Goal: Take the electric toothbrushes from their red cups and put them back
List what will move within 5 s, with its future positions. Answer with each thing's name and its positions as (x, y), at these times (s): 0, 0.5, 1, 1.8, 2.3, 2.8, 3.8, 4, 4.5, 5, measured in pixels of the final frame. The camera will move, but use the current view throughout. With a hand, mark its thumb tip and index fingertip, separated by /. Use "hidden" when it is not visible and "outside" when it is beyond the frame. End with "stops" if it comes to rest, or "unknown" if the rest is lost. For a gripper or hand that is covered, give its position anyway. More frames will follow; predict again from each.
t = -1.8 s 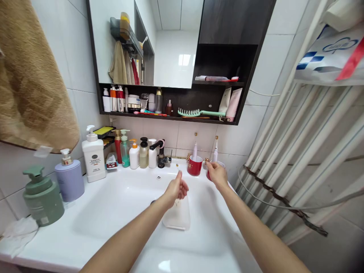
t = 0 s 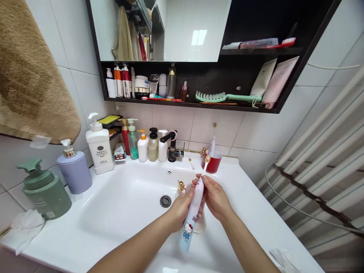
Hello Kitty electric toothbrush: (193, 215) (196, 215) (198, 217) (197, 216) (198, 218) (198, 220) (190, 204) (192, 204) (195, 214) (199, 222)
white toothbrush head: (205, 166) (209, 168) (208, 168) (209, 168) (212, 169) (215, 169) (185, 160) stops
white toothbrush head: (191, 163) (191, 163) (191, 163) (191, 163) (191, 163) (191, 163) (191, 163) (190, 159) (216, 166) (218, 171)
left hand: (198, 191)/(204, 204) (196, 191)/(204, 210) (197, 194)/(203, 209) (197, 193)/(203, 209) (198, 195)/(205, 209) (197, 194)/(207, 210) (183, 181)/(195, 194) (184, 181)/(195, 193) (191, 189)/(202, 202) (199, 197)/(208, 213)
right hand: (203, 175)/(197, 175) (207, 176)/(203, 177) (208, 176)/(202, 175) (209, 175)/(204, 174) (211, 175)/(206, 174) (213, 173)/(209, 171) (187, 160)/(189, 159) (191, 162)/(190, 162) (208, 169)/(206, 169) (215, 174)/(213, 178)

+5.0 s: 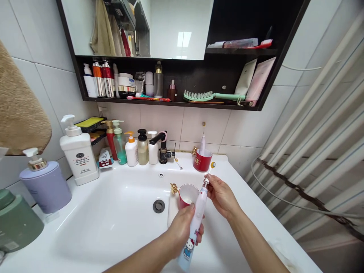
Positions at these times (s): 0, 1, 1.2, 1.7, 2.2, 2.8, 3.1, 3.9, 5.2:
Hello Kitty electric toothbrush: (194, 227) (194, 228) (194, 227) (193, 225) (192, 224) (192, 221) (191, 221) (191, 220) (174, 193)
white toothbrush head: (210, 171) (209, 171) (209, 170) (207, 169) (208, 169) (208, 168) (208, 167) (207, 167) (151, 164)
left hand: (193, 201)/(203, 217) (192, 200)/(204, 214) (191, 198)/(204, 213) (190, 197)/(202, 212) (190, 197)/(202, 211) (189, 194)/(201, 210) (190, 195)/(200, 211) (190, 195)/(200, 211) (158, 171)/(162, 173)
right hand: (208, 175)/(206, 179) (207, 176)/(205, 183) (207, 176)/(203, 181) (206, 176)/(202, 182) (206, 176)/(202, 183) (206, 177)/(200, 182) (206, 176)/(200, 182) (205, 177)/(201, 183) (176, 205)/(172, 193)

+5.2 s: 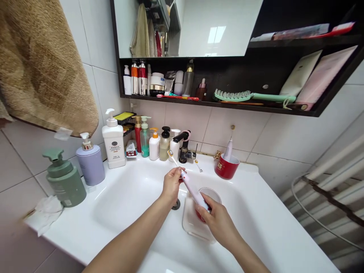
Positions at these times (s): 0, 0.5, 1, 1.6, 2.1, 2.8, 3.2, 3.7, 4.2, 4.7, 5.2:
Hello Kitty electric toothbrush: (195, 193) (196, 193) (195, 191) (195, 208) (209, 225) (217, 224) (218, 223) (221, 218) (215, 206) (227, 190) (215, 191)
white toothbrush head: (174, 160) (175, 160) (174, 160) (204, 158) (239, 178) (246, 178) (247, 177) (249, 175) (234, 162) (265, 159) (223, 166)
left hand: (181, 168)/(184, 171) (182, 169)/(185, 172) (181, 167)/(184, 170) (198, 180)/(205, 185) (214, 199)/(223, 220) (219, 206)/(226, 221) (225, 213)/(225, 223) (227, 220)/(223, 224) (221, 207)/(221, 212) (213, 216)/(215, 200) (208, 214)/(212, 215)
right hand: (197, 205)/(193, 193) (199, 206)/(193, 196) (199, 206)/(194, 197) (218, 190)/(209, 191) (230, 185)/(224, 191) (240, 183)/(232, 184) (239, 182)/(231, 184) (242, 182)/(234, 184) (227, 187)/(219, 183) (229, 186)/(234, 172) (214, 193)/(214, 181)

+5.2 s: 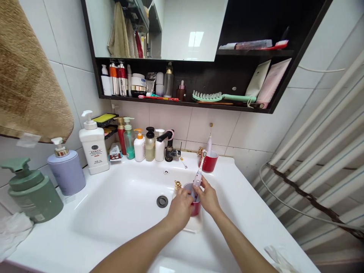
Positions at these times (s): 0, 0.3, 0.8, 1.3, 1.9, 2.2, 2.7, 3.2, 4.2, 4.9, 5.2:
Hello Kitty electric toothbrush: (197, 184) (200, 184) (247, 165) (233, 151) stops
pink and blue electric toothbrush: (209, 146) (209, 146) (209, 146) (209, 146) (210, 155) (200, 176) (205, 181) (194, 204) (199, 204) (200, 208) (197, 213)
red cup with gold ornament: (192, 200) (197, 207) (241, 184) (231, 170) stops
red cup with gold ornament: (209, 162) (209, 162) (209, 162) (209, 162) (210, 170) (200, 199) (190, 197) stops
white toothbrush head: (202, 160) (204, 159) (258, 143) (235, 133) stops
white toothbrush head: (211, 130) (211, 130) (211, 130) (211, 130) (215, 136) (203, 153) (227, 152) (210, 161) (214, 163) (214, 164) (211, 165)
left hand: (191, 205)/(195, 206) (195, 206)/(199, 206) (238, 179)/(239, 182) (232, 162)/(232, 164) (209, 174)/(211, 171) (200, 203)/(202, 200) (190, 201)/(190, 196) (191, 192)/(199, 209) (198, 199)/(198, 211) (201, 202)/(200, 213) (197, 198)/(200, 211)
right hand: (196, 186)/(197, 175) (200, 186)/(199, 179) (245, 166)/(244, 164) (233, 156)/(231, 155) (221, 158)/(221, 152) (198, 176)/(198, 177) (205, 174)/(204, 171) (208, 172)/(200, 170) (211, 172)/(206, 173) (212, 173)/(207, 174) (208, 173)/(204, 176)

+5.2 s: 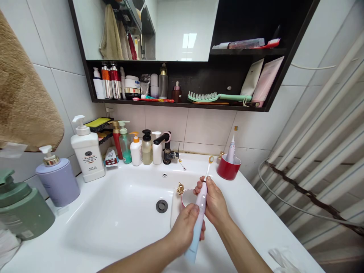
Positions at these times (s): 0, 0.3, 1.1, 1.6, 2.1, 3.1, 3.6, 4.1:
pink and blue electric toothbrush: (197, 220) (197, 222) (194, 217) (192, 213) (187, 205) (197, 224) (197, 226) (197, 222)
white toothbrush head: (182, 165) (182, 165) (182, 165) (182, 165) (180, 162) (214, 174) (212, 174) (211, 172)
white toothbrush head: (209, 167) (207, 168) (202, 163) (188, 163) stops
left hand: (196, 203)/(200, 217) (196, 205)/(201, 220) (192, 201)/(197, 216) (187, 197)/(195, 210) (181, 188)/(189, 196) (197, 208)/(200, 222) (196, 206)/(201, 220) (193, 203)/(201, 219)
right hand: (207, 176)/(202, 179) (205, 177)/(201, 180) (201, 168)/(198, 173) (189, 163)/(189, 165) (182, 165)/(181, 165) (211, 176)/(212, 180) (209, 177)/(209, 181) (208, 178)/(204, 182)

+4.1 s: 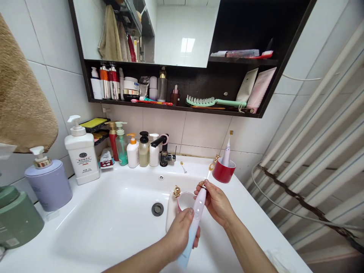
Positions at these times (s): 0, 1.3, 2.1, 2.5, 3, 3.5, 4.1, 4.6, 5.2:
pink and blue electric toothbrush: (193, 226) (191, 223) (186, 202) (195, 192) (202, 173) (207, 153) (204, 150) stops
red cup with gold ornament: (186, 202) (186, 202) (186, 202) (190, 213) (197, 194) (203, 166) stops
white toothbrush head: (208, 175) (208, 174) (194, 159) (206, 157) (206, 152) (211, 135) (205, 134) stops
left hand: (190, 206)/(197, 222) (192, 205)/(197, 219) (186, 197)/(192, 204) (185, 221)/(187, 209) (195, 199)/(196, 196) (203, 169)/(204, 167) (200, 160)/(194, 147) (260, 177)/(211, 131) (190, 176)/(201, 198)
right hand: (205, 181)/(201, 185) (204, 180)/(199, 185) (189, 193)/(186, 192) (196, 187)/(195, 181) (201, 176)/(199, 174) (207, 154)/(205, 155) (214, 155)/(220, 144) (250, 173)/(263, 135) (223, 170)/(219, 176)

